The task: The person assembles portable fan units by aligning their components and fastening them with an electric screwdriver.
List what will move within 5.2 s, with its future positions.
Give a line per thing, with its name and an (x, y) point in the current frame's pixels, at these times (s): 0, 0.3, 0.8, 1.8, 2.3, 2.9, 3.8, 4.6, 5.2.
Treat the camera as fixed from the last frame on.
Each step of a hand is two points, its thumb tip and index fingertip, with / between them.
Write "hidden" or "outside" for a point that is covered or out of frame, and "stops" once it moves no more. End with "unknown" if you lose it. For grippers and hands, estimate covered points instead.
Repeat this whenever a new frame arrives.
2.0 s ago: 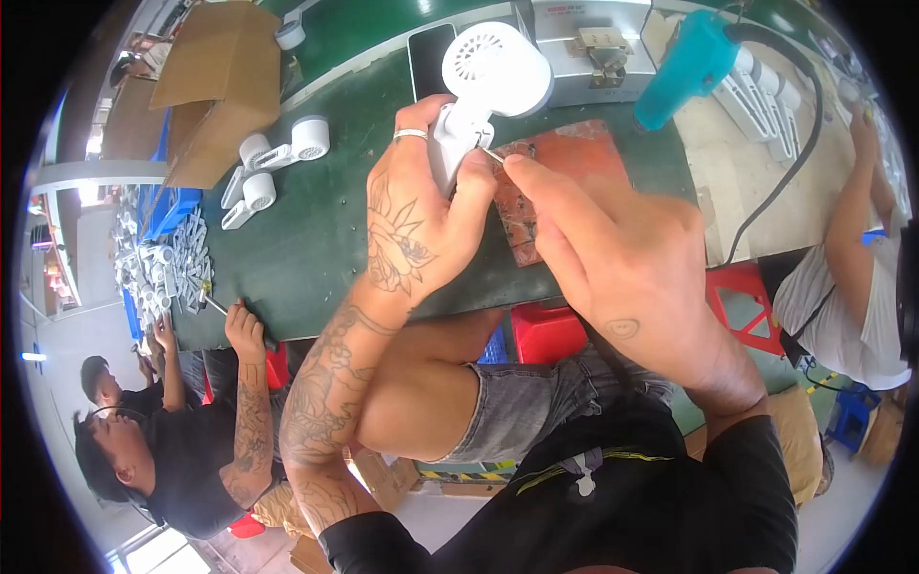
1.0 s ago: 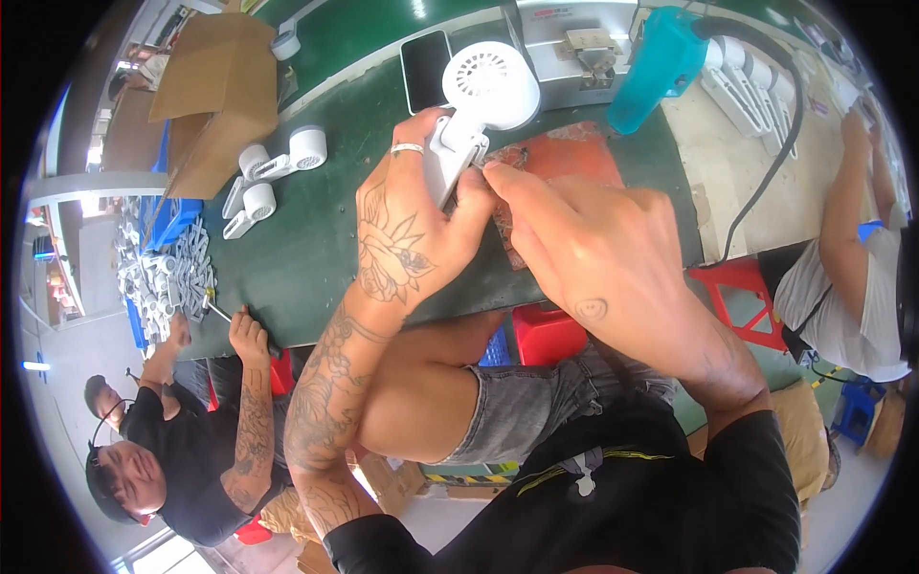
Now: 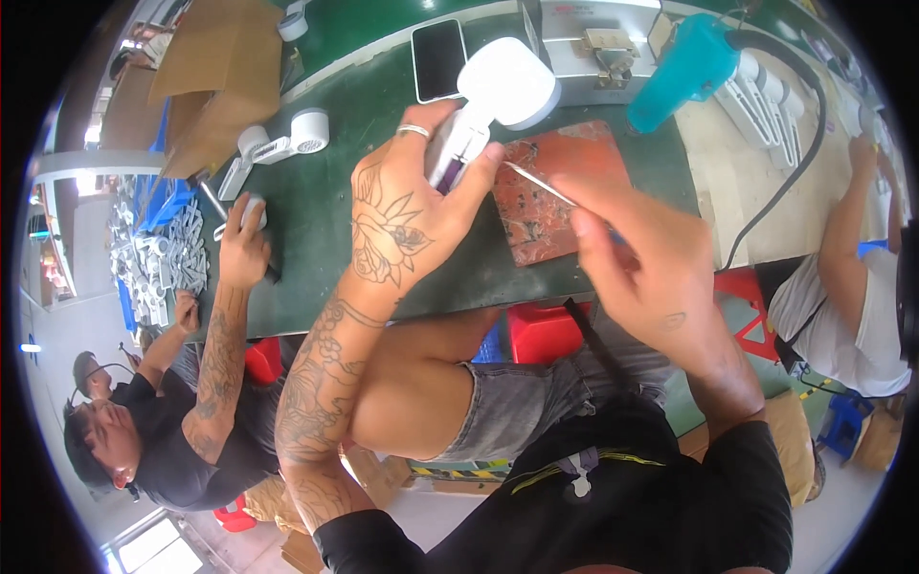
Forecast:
small blue-handled screwdriver: (553, 192) (662, 214) (549, 176) (545, 172) (540, 171) (650, 206) (655, 231) stops
teal electric screwdriver: (685, 72) (685, 72) (685, 72) (685, 72) (685, 72) (685, 72) (770, 133) (725, 11) (733, 36)
white handheld fan: (487, 110) (503, 122) (532, 145) (532, 141) (529, 141) (523, 140) (606, 169) (636, 169) (637, 166)
left hand: (492, 152)/(454, 112) (487, 154)/(465, 122) (512, 177)/(506, 120) (508, 176)/(504, 116) (508, 175)/(505, 117) (506, 169)/(496, 123) (589, 186)/(605, 132) (608, 169)/(610, 135) (607, 162)/(616, 133)
right hand: (585, 222)/(573, 182) (662, 226)/(660, 205) (598, 226)/(577, 181) (591, 224)/(571, 179) (597, 221)/(565, 181) (651, 227)/(648, 198) (723, 136)/(714, 109) outside outside/(665, 19)

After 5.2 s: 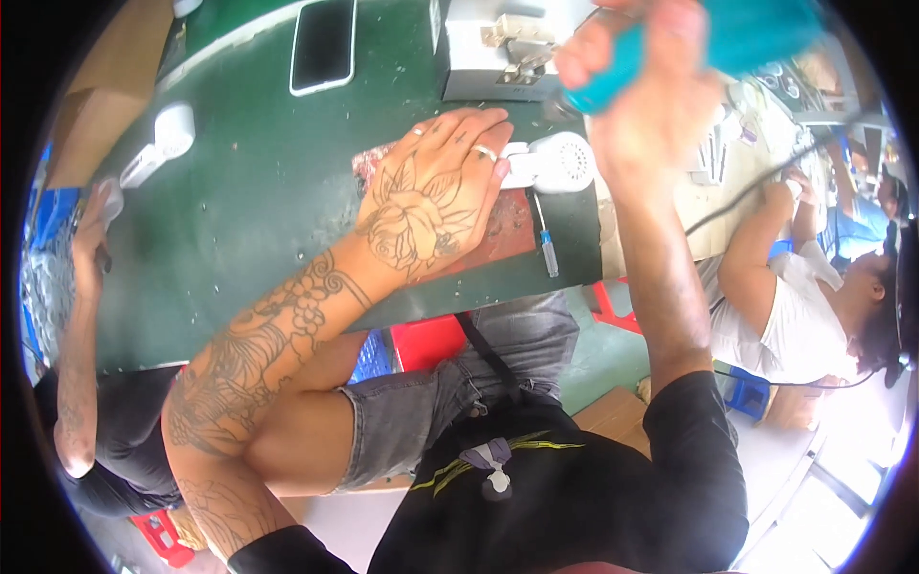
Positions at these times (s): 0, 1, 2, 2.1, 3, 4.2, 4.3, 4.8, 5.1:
teal electric screwdriver: (696, 43) (663, 186) (786, 291) (787, 294) (729, 302) outside outside (706, 9) (664, 13)
white handheld fan: (528, 165) (512, 158) (124, 222) stops
white handheld fan: (674, 126) (674, 126) (674, 126) (674, 126) (545, 202) (531, 149) (531, 147) (530, 148) (526, 159)
left hand: (494, 164)/(509, 131) (496, 163)/(491, 135) (557, 148)/(538, 98) (652, 151)/(633, 97) (474, 179)/(475, 142) (495, 175)/(518, 144) (496, 170)/(515, 138) (497, 160)/(494, 138) (501, 164)/(492, 142)
right hand: outside/(602, 9) (643, 95)/(594, 98) (736, 312)/(688, 241) (735, 312)/(687, 241) (661, 279)/(641, 230) outside outside (602, 12)/(556, 17) (577, 26)/(537, 39)

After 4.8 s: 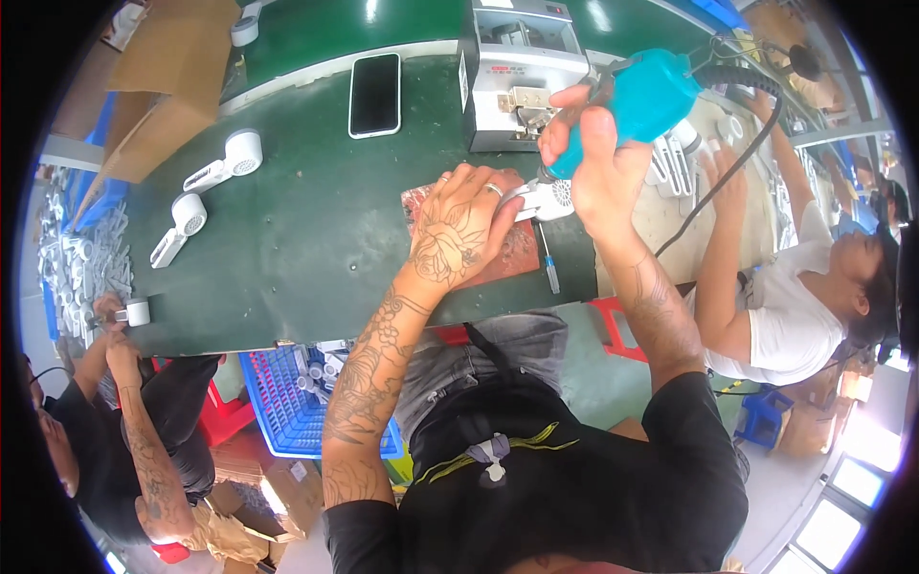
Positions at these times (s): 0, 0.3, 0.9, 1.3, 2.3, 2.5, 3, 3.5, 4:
teal electric screwdriver: (632, 106) (609, 112) (603, 94) (598, 53) (623, 135) (620, 143) (623, 150) (718, 216) (650, 203)
white handheld fan: (533, 199) (532, 205) (532, 201) (534, 201) (526, 202) (527, 204) (525, 200) (535, 224) (225, 241)
left hand: (513, 205)/(511, 188) (516, 208)/(510, 191) (512, 202)/(507, 187) (508, 201)/(508, 184) (516, 206)/(511, 185) (516, 209)/(511, 187) (516, 203)/(509, 182) (501, 255)/(509, 225) (254, 242)/(240, 212)
right hand: (581, 100)/(553, 100) (565, 112)/(541, 116) (561, 90)/(538, 98) (553, 48)/(538, 64) (581, 122)/(553, 125) (586, 137)/(555, 129) (573, 150)/(551, 148) (750, 220)/(686, 168) (636, 199)/(619, 181)

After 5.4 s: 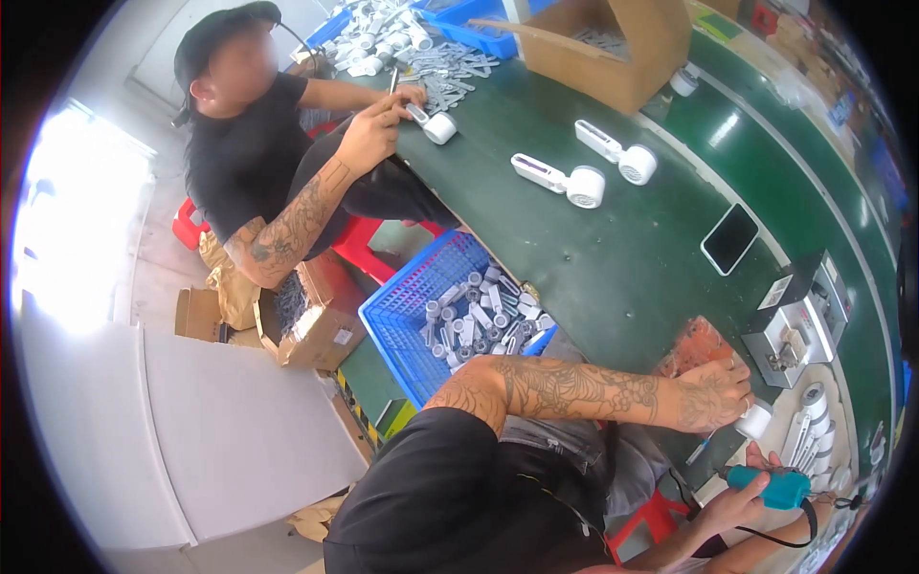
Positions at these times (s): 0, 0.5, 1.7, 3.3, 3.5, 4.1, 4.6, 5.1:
teal electric screwdriver: (770, 485) (765, 506) (834, 399) (821, 414) (820, 416) (809, 412) (835, 463) (814, 424)
white handheld fan: (748, 416) (742, 431) (752, 391) (746, 390) (744, 390) (733, 386) (717, 403) (581, 206)
left hand: (726, 416)/(742, 398) (722, 430)/(732, 415) (727, 395)/(745, 372) (728, 386)/(744, 372) (727, 388)/(743, 372) (722, 385)/(739, 369) (696, 391)/(718, 390) (566, 207)/(586, 187)
right hand: (767, 477)/(771, 456) (769, 496)/(774, 471) (831, 376)/(812, 359) (817, 395)/(797, 374) (811, 399)/(794, 377) (795, 401)/(778, 385) (848, 465)/(842, 420) (817, 417)/(815, 386)

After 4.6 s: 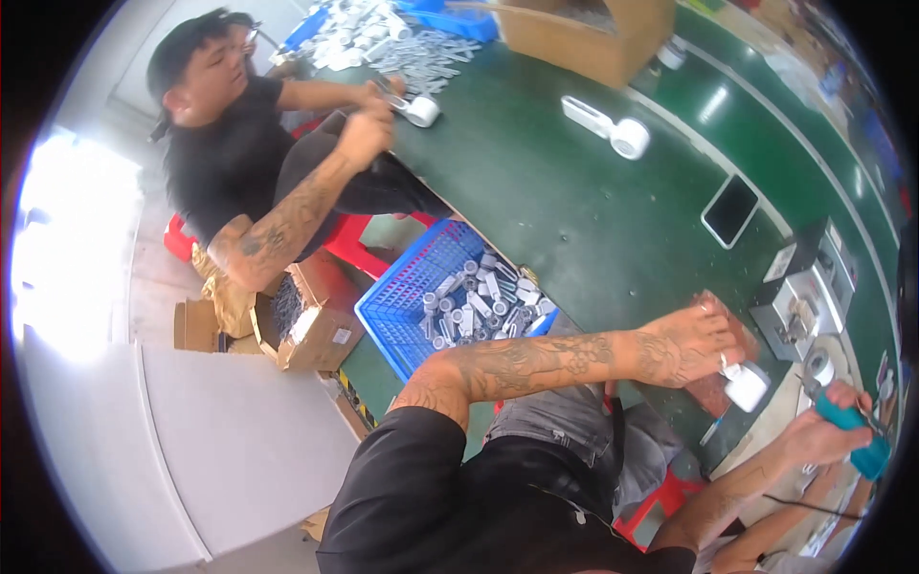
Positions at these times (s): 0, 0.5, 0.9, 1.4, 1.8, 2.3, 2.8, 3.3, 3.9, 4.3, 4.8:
teal electric screwdriver: (853, 435) (830, 395) (827, 398) (827, 394) (820, 382) (819, 380) (823, 382) (821, 372) (800, 405) (798, 486) (794, 496)
white handheld fan: (735, 377) (578, 185) (389, 113) (389, 113) (389, 113) (389, 113) (389, 113) (389, 113) hidden hidden hidden
white handheld fan: (610, 129) (610, 129) (603, 121) (521, 90) (522, 100) stops
white handheld fan: hidden hidden hidden hidden hidden hidden hidden hidden (830, 360) (830, 360) (821, 392)
left hand: (710, 367)/(733, 365) (564, 186)/(583, 164) (664, 172)/(650, 127) (580, 120)/(570, 102) (648, 150)/(641, 158) (652, 155)/(642, 165) (626, 189)/(615, 197) (619, 188)/(610, 196) (860, 242)/(874, 172) (826, 276)/(850, 223) (806, 415)/(824, 388)
right hand: (866, 436)/(857, 390) (833, 388)/(828, 357) (828, 392)/(825, 366) (829, 386)/(824, 363) (824, 374)/(825, 354) (819, 371)/(819, 352) (820, 367)/(823, 353) (821, 357)/(810, 346) (791, 392)/(798, 379) (785, 462)/(807, 450) (786, 477)/(806, 471)

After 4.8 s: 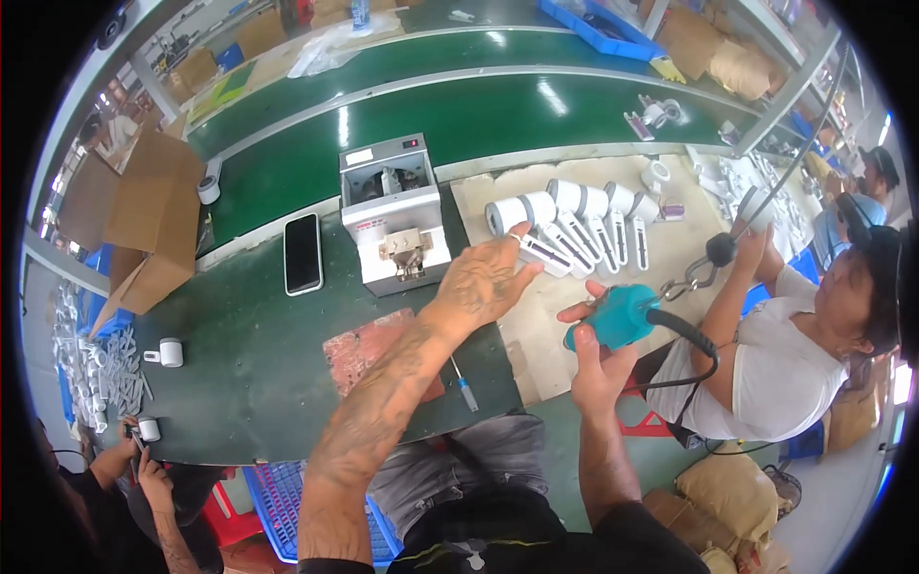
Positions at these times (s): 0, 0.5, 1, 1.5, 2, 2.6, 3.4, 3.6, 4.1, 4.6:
teal electric screwdriver: (615, 317) (600, 328) (558, 282) (426, 196) (438, 233) (431, 234) (454, 241) (446, 263) (448, 267) (593, 353)
white handheld fan: (523, 232) (476, 289) (437, 328) (426, 321) (422, 323) (421, 322) (423, 320) (420, 321) (415, 323) (276, 322)
left hand: (533, 264)/(523, 225) (462, 327)/(460, 294) (430, 340)/(417, 321) (425, 341)/(414, 314) (421, 340)/(409, 310) (422, 338)/(408, 312) (411, 331)/(409, 307) (411, 335)/(408, 309) (409, 333)/(401, 310) (272, 354)/(264, 343)
right hand: (577, 327)/(595, 290) (562, 342)/(575, 302) (560, 303)/(502, 259) (392, 211)/(397, 205) (400, 252)/(399, 245) (398, 251)/(405, 256) (419, 253)/(412, 247) (404, 282)/(412, 265) (408, 288)/(417, 288) (617, 370)/(557, 333)

